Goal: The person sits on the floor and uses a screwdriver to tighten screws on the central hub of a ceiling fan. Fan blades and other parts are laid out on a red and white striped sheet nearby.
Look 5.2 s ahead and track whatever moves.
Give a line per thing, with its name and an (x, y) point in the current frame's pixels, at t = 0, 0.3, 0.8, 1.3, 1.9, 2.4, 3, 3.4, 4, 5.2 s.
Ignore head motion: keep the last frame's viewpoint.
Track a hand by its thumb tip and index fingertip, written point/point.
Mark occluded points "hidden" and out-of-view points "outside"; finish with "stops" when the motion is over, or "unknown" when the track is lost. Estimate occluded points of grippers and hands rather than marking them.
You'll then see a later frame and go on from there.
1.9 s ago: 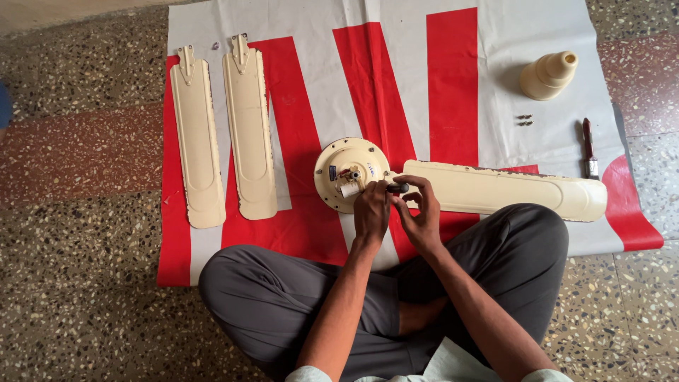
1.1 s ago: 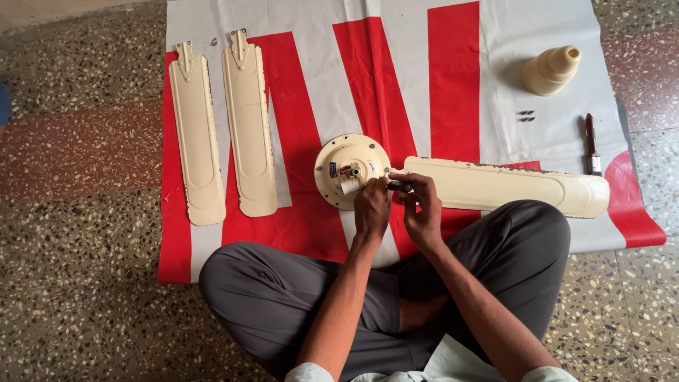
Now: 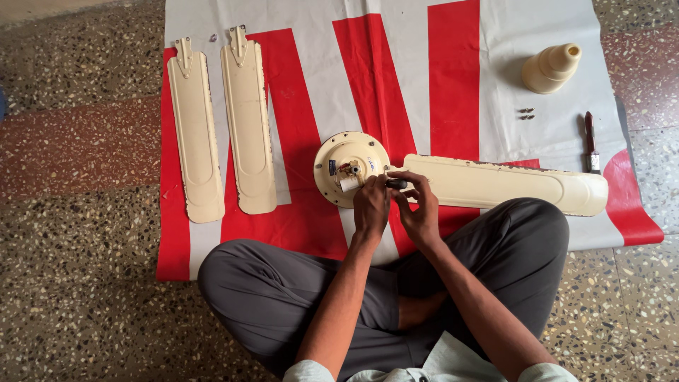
right hand: (393, 193)/(398, 175) (396, 191)/(401, 177) (399, 185)/(402, 172) (404, 190)/(397, 172) (399, 190)/(391, 179) (388, 192)/(398, 179) (384, 199)/(390, 188) (388, 197)/(390, 191) (387, 196)/(392, 187) (391, 194)/(396, 189)

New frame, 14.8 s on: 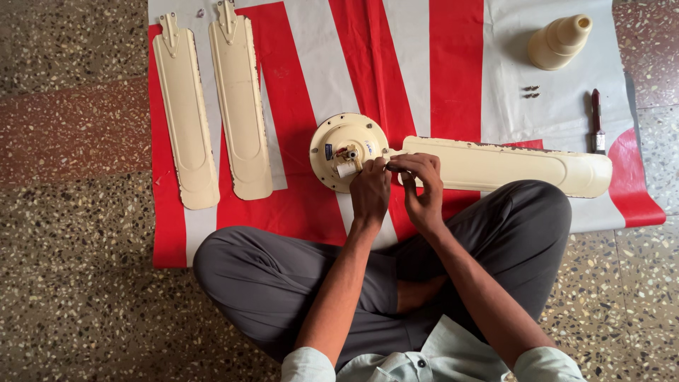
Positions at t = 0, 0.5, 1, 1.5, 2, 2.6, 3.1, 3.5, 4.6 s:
right hand: (401, 173)/(392, 165) (405, 172)/(402, 164) (401, 174)/(398, 167) (402, 172)/(402, 165) (404, 172)/(398, 165) (401, 172)/(394, 167) (409, 165)/(407, 160) (400, 172)/(397, 164) (398, 174)/(393, 166)

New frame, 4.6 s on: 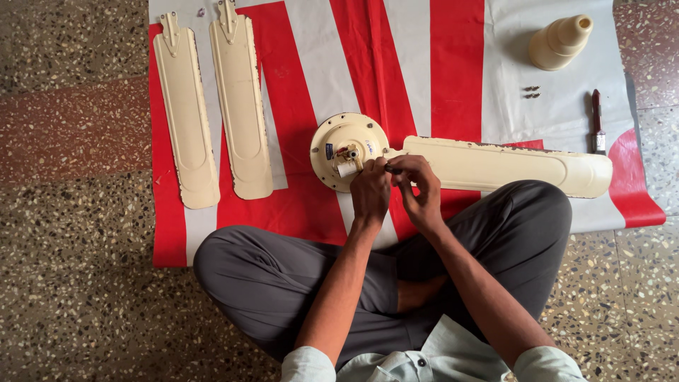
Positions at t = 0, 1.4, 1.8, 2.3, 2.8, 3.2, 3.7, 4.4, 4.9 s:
black-handled screwdriver: (393, 169) (396, 167) (393, 171) (392, 169) (390, 169) (392, 169) (397, 168) (422, 148) (427, 133)
right hand: (398, 174)/(393, 166) (402, 170)/(409, 163) (389, 177)/(402, 165) (391, 179)/(400, 168) (392, 177)/(392, 168) (394, 177)/(392, 168) (400, 174)/(397, 163) (446, 148)/(453, 153) (438, 153)/(443, 148)

